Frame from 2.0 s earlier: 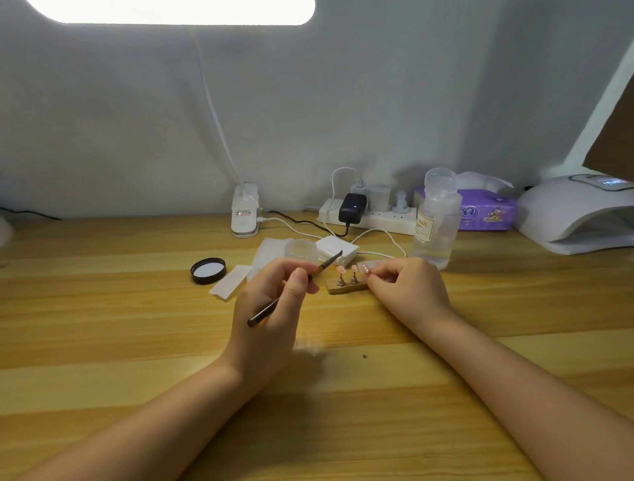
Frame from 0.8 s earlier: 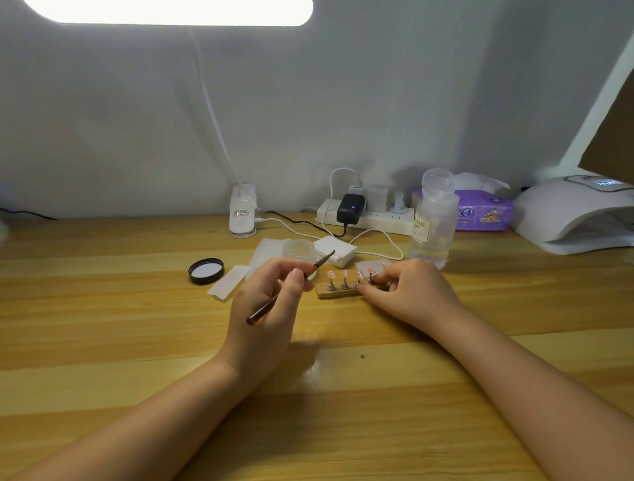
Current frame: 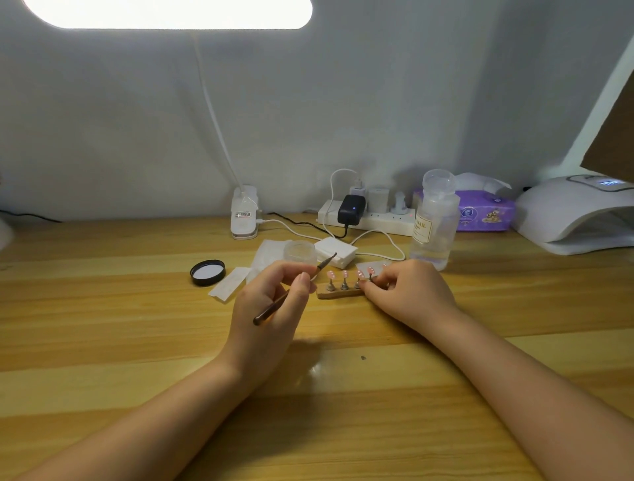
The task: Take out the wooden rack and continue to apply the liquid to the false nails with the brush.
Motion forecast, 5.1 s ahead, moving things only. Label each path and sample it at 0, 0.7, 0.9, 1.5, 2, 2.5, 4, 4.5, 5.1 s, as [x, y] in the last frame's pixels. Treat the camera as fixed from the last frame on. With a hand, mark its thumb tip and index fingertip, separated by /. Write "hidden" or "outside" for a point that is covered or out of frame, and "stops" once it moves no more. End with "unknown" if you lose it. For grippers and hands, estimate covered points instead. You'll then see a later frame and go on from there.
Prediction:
brown-handled nail brush: [295, 289] [296, 287] [307, 296] [312, 299] [314, 299] [255, 239] [282, 214] [286, 221] [272, 210]
pink false nail on metal stand: [371, 275] [374, 268] [376, 261] [359, 264] [361, 262] [344, 272] [339, 288] [340, 285] [343, 276]
left hand: [306, 275]/[320, 270] [309, 278]/[319, 269] [323, 286]/[332, 275] [326, 289]/[337, 272] [328, 290]/[341, 276] [276, 227]/[287, 231] [290, 205]/[291, 221] [294, 214]/[294, 230] [279, 201]/[284, 216]
right hand: [360, 277]/[370, 288] [371, 272]/[371, 276] [371, 266]/[368, 265] [365, 265]/[359, 258] [367, 265]/[359, 258] [349, 280]/[343, 274] [345, 293]/[342, 291] [346, 291]/[343, 290] [349, 284]/[345, 279]

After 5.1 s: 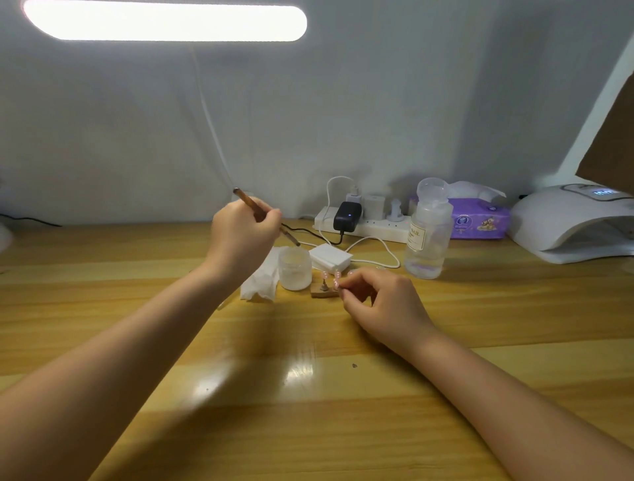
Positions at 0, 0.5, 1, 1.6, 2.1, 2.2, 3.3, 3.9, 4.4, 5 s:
brown-handled nail brush: [266, 217] [291, 302] [290, 315] [285, 319] [287, 319] [290, 312] [281, 312] [287, 305] stops
left hand: [274, 208]/[279, 223] [310, 290]/[316, 279] [312, 301]/[321, 295] [306, 299]/[317, 294] [307, 301]/[318, 297] [312, 296]/[318, 289] [299, 293]/[315, 290] [308, 292]/[315, 281] [306, 291]/[314, 281] [310, 294]/[317, 282]
right hand: [343, 292]/[338, 286] [342, 286]/[339, 280] [342, 286]/[339, 279] [346, 284]/[341, 279] [346, 284]/[341, 277] stops

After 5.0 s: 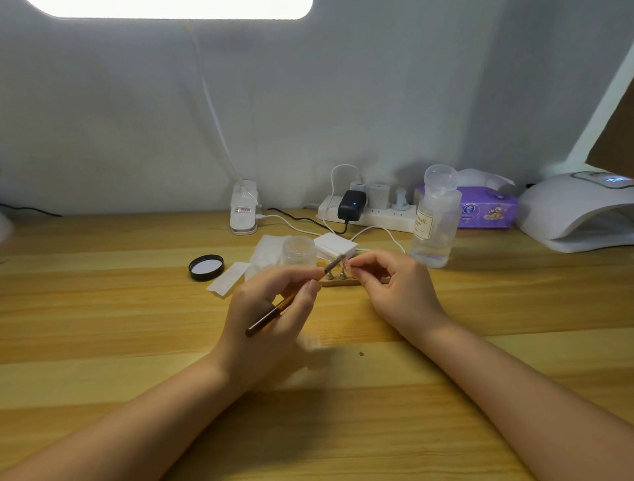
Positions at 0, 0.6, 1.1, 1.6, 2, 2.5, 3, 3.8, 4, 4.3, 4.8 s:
brown-handled nail brush: [295, 295] [299, 300] [296, 311] [302, 299] [300, 302] [301, 299] [298, 294] [294, 294] [295, 290] [294, 296] [290, 288]
left hand: [317, 282]/[324, 270] [321, 286]/[328, 274] [318, 294]/[330, 290] [322, 284]/[335, 279] [320, 288]/[328, 280] [316, 285]/[328, 275] [313, 279]/[325, 271] [305, 277]/[320, 273] [308, 276]/[321, 270] [308, 280]/[324, 277] [303, 273]/[319, 269]

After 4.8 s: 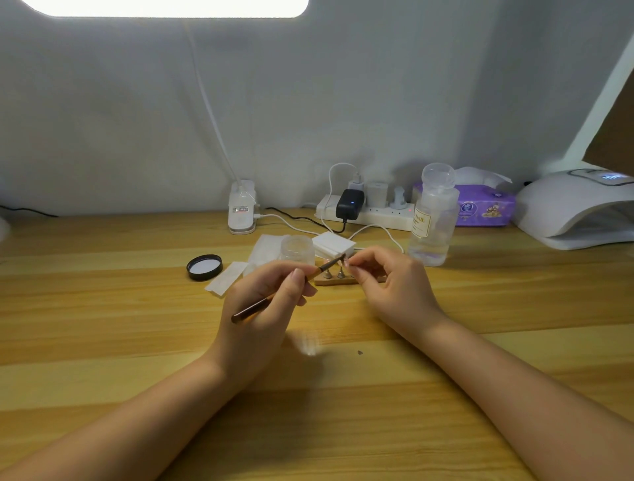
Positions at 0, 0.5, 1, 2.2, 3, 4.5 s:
brown-handled nail brush: [288, 288] [293, 292] [290, 299] [288, 293] [286, 292] [302, 291]
pink false nail on metal stand: [347, 260] [346, 259] [354, 254] [371, 266] stops
pink false nail on metal stand: hidden hidden hidden [382, 261] [381, 264] [352, 255]
left hand: [301, 272]/[317, 268] [305, 278]/[319, 269] [304, 280]/[321, 278] [302, 280]/[317, 274] [300, 276]/[316, 273] [315, 282]/[325, 267]
right hand: [352, 269]/[345, 261] [352, 267]/[344, 261] [357, 259]/[351, 257] [365, 265]/[368, 267] [385, 263]/[389, 266] [354, 261]/[350, 251]

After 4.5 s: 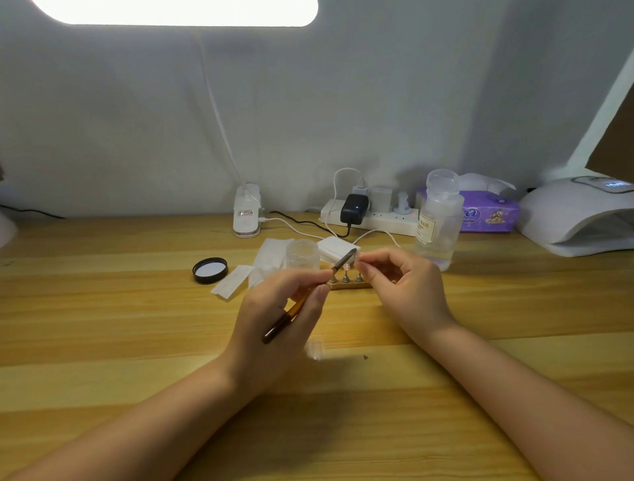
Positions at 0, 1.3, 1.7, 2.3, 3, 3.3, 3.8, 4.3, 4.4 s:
brown-handled nail brush: [309, 296] [281, 268] [262, 222] [295, 215] [286, 208] [275, 200] [266, 210] [283, 286] [281, 280]
pink false nail on metal stand: [358, 260] [368, 236] [353, 262] [349, 270] [348, 272] [347, 270] [347, 268] [358, 253] [365, 235]
left hand: [323, 286]/[332, 272] [304, 254]/[312, 248] [283, 213]/[289, 220] [309, 209]/[307, 220] [296, 198]/[291, 218] [285, 188]/[283, 209] [300, 204]/[299, 204] [310, 265]/[313, 256] [308, 261]/[312, 245]
right hand: [359, 266]/[356, 256] [366, 244]/[365, 232] [353, 271]/[349, 267] [349, 280]/[346, 276] [350, 280]/[345, 278] [349, 279]/[344, 277] [348, 276]/[344, 273] [358, 258]/[354, 252] [365, 241]/[363, 232]

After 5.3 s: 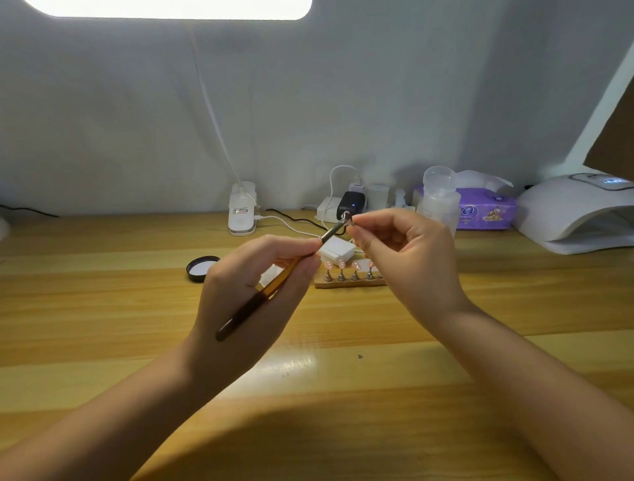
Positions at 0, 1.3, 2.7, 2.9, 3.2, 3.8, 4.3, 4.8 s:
left hand: [313, 261]/[318, 242] [313, 259]/[315, 241] [311, 265]/[321, 245] [309, 268]/[323, 256] [310, 264]/[321, 242] [312, 267]/[324, 253] [297, 254]/[311, 236] [299, 258]/[314, 247]

